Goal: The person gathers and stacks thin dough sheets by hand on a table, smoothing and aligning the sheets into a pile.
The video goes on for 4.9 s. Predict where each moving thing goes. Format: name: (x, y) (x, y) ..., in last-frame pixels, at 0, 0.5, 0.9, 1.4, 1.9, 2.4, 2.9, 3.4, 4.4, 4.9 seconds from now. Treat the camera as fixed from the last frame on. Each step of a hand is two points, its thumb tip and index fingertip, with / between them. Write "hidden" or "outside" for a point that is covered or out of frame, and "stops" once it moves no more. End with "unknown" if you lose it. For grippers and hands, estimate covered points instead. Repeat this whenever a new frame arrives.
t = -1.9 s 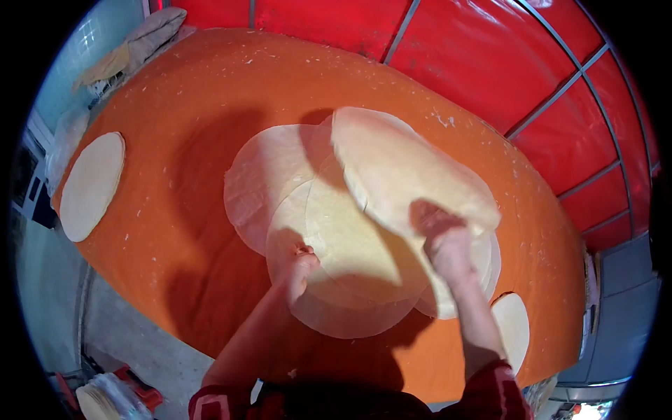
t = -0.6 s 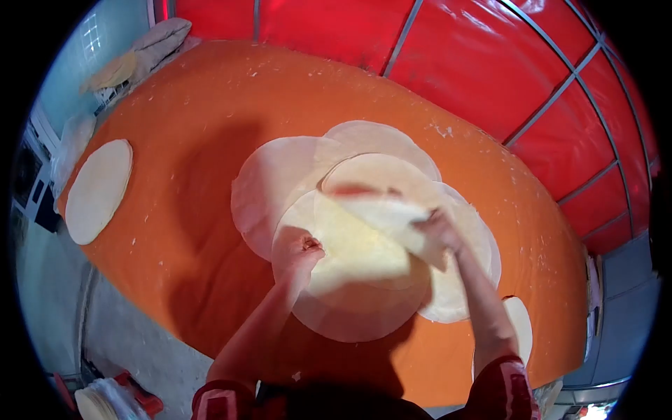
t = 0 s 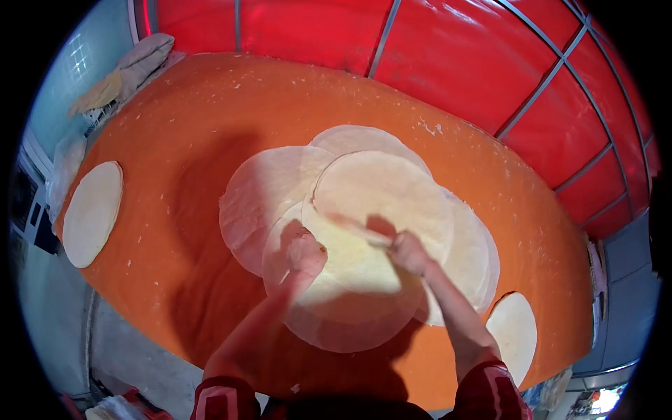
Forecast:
bunch of thin dough sheets: (380, 205) (381, 223) (402, 135) (336, 258) (340, 253) (363, 317) (363, 312) (334, 327) (338, 329) (342, 322)
thin round dough sheet: (342, 283) (338, 297) (346, 270) (320, 325) hidden hidden hidden hidden hidden hidden
left hand: (317, 247)/(305, 237) (332, 233)/(327, 227) (263, 266)/(263, 263) (261, 296)/(290, 293) (274, 287)/(308, 283) (260, 307)/(289, 296) (304, 317)/(292, 311) (248, 330)/(256, 321) (261, 345)/(263, 348) (254, 309)/(242, 300)
right hand: (393, 246)/(386, 240) (350, 271)/(362, 252) (443, 189)/(433, 164) (353, 320)/(335, 295) (368, 319)/(358, 299) (447, 377)/(432, 357) (437, 317)/(435, 309) (417, 343)/(414, 333) (412, 346)/(415, 337) (412, 322)/(421, 314)

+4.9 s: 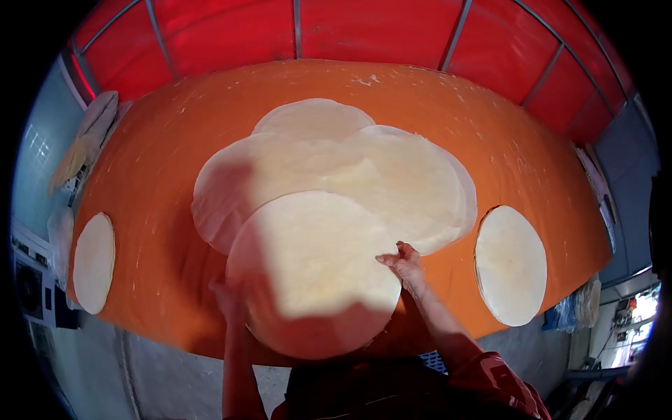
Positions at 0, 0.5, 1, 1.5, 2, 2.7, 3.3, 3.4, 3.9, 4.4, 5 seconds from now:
bunch of thin dough sheets: (315, 273) (313, 280) (324, 278) (534, 240) (518, 269) hidden hidden hidden hidden hidden hidden
bunch of thin dough sheets: (242, 184) (242, 184) (242, 184) (242, 184) (242, 184) (242, 184) (242, 184) (242, 184) (261, 192) (257, 110) (313, 203)
thin round dough sheet: hidden hidden hidden hidden hidden (312, 242) (312, 242) (312, 242) (311, 230) (311, 209) (311, 271)
left hand: (236, 284)/(225, 280) (234, 303)/(230, 290) (259, 316)/(243, 297) (479, 236)/(474, 220) (490, 271)/(480, 255) (422, 264)/(418, 258) (282, 274)/(278, 267) (269, 274)/(265, 265) (243, 257)/(234, 231) (246, 232)/(242, 236) (243, 236)/(255, 235)
right hand: (385, 256)/(395, 247) (381, 291)/(383, 279) (373, 269)/(385, 246) (564, 246)/(565, 236) (542, 280)/(545, 279) (528, 241)/(528, 236) (380, 233)/(373, 228) (331, 241)/(322, 230) (245, 245)/(245, 222) (267, 89)/(257, 85) (305, 255)/(296, 239)

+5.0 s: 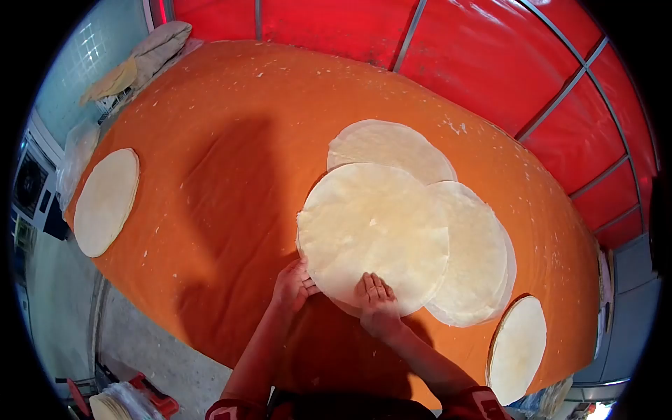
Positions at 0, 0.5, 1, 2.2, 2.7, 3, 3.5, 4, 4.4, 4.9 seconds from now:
bunch of thin dough sheets: (373, 236) (383, 206) (476, 188) (453, 250) (526, 190) (480, 237) (459, 257) (483, 245) (529, 231) (437, 307)
thin round dough sheets: (475, 254) (475, 254) (475, 254) (475, 254) (475, 254) (475, 254) (475, 254) (460, 287) (440, 306) hidden
left hand: (305, 258)/(315, 259) (314, 245)/(319, 247) (408, 261)/(407, 258) (422, 278)/(424, 260) (412, 272)/(407, 255) (422, 257)/(419, 258) (430, 256)/(432, 257) (442, 276)/(437, 278) (395, 334)/(394, 339) (391, 330)/(397, 325)
right hand: (364, 300)/(362, 281) (442, 226)/(430, 224) (503, 245)/(495, 233) (433, 290)/(445, 273) (564, 228)/(561, 220) (488, 276)/(482, 264) (450, 295)/(457, 279) (529, 259)/(529, 249) (564, 289)/(562, 274) (410, 356)/(419, 338)

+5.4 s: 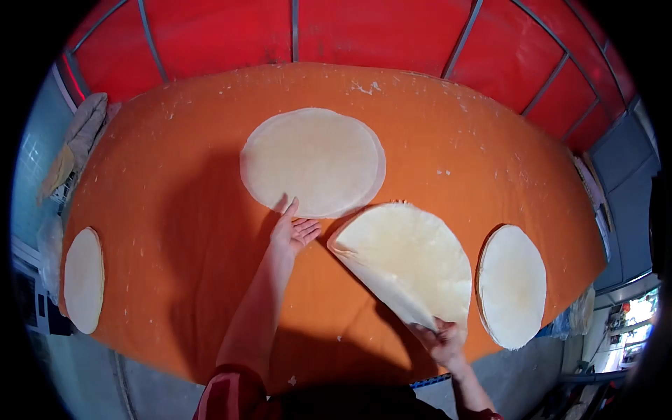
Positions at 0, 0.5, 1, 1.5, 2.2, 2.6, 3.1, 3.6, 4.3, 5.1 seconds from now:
bunch of thin dough sheets: (407, 265) (477, 142) (252, 250) (245, 263) (237, 253) (257, 277) (262, 290) (326, 252) (356, 283) (381, 291)
thin round dough sheets: (313, 163) (283, 259) (260, 309) (259, 333) (258, 314) (266, 360) hidden hidden hidden hidden
left hand: (295, 204)/(306, 218) (262, 321)/(265, 319) (240, 351)/(233, 338) (245, 355)/(236, 334) (249, 358)/(243, 324) (245, 358)/(223, 325) (243, 349)/(227, 319) (257, 313)/(254, 288) (285, 298)/(276, 281) (298, 276)/(292, 266)
right hand: (419, 330)/(414, 317) (537, 132)/(527, 129) (303, 284)/(295, 282) (278, 313)/(266, 300) (282, 276)/(272, 271) (303, 331)/(287, 318) (288, 347)/(285, 338) (455, 230)/(446, 225) (427, 293)/(438, 278) (438, 321)/(437, 310)

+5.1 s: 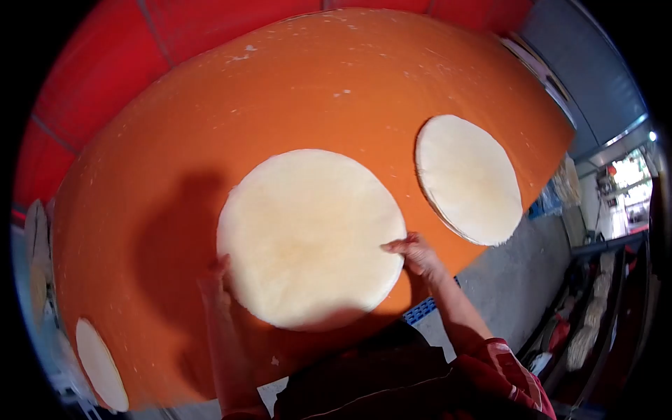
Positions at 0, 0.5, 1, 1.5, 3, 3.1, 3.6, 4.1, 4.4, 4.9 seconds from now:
stack of round dough sheets: (469, 180) (469, 180) (477, 180) (484, 181) (450, 174) (427, 192) (204, 359) (104, 380) (82, 378) (98, 376)
bunch of thin dough sheets: (311, 239) (346, 220) (497, 167) hidden hidden hidden hidden hidden hidden hidden
left hand: (229, 261)/(222, 254) (238, 225)/(232, 214) (457, 168)/(449, 163) (442, 193)/(428, 178) (436, 194)/(418, 186) (412, 218)/(395, 209) (186, 394)/(178, 382) (98, 412)/(97, 406) (83, 408)/(81, 403) (108, 405)/(112, 403)
right hand: (387, 246)/(385, 233) (417, 208)/(415, 189) (523, 165)/(521, 155) (511, 178)/(510, 172) (470, 163)/(460, 155) (448, 169)/(436, 161) (227, 287)/(219, 274) (82, 329)/(83, 323) (68, 337)/(69, 333) (86, 335)/(87, 324)

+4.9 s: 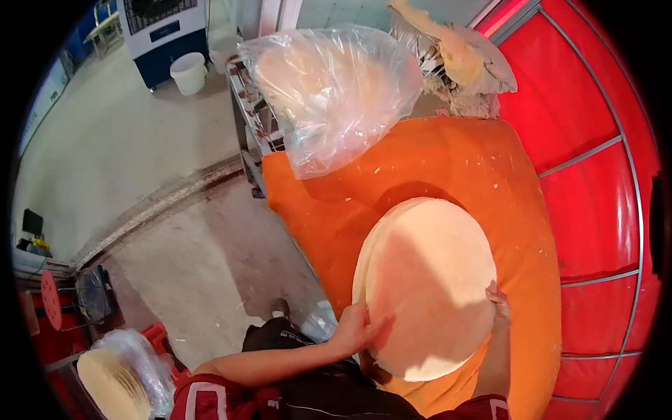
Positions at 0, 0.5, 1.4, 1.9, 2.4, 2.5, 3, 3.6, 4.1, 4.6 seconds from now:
stack of round dough sheets: (430, 289) (425, 281) (430, 278) (428, 282) (437, 285) (437, 285) (435, 284) (435, 284) (443, 294) (445, 290)
left hand: (389, 317)/(379, 314) (371, 298)/(354, 280) (385, 265)/(375, 226) (395, 261)/(379, 234) (407, 286)/(397, 254) (407, 288)/(392, 253) (411, 247)/(392, 224) (415, 248)/(398, 223) (423, 265)/(398, 240) (429, 260)/(413, 227)
right hand: (488, 293)/(486, 283) (494, 302)/(490, 290) (498, 302)/(484, 293) (485, 329)/(476, 322) (500, 324)/(489, 312) (495, 325)/(485, 314) (490, 333)/(480, 325) (486, 341)/(477, 331) (497, 342)/(488, 332) (489, 351)/(480, 339)

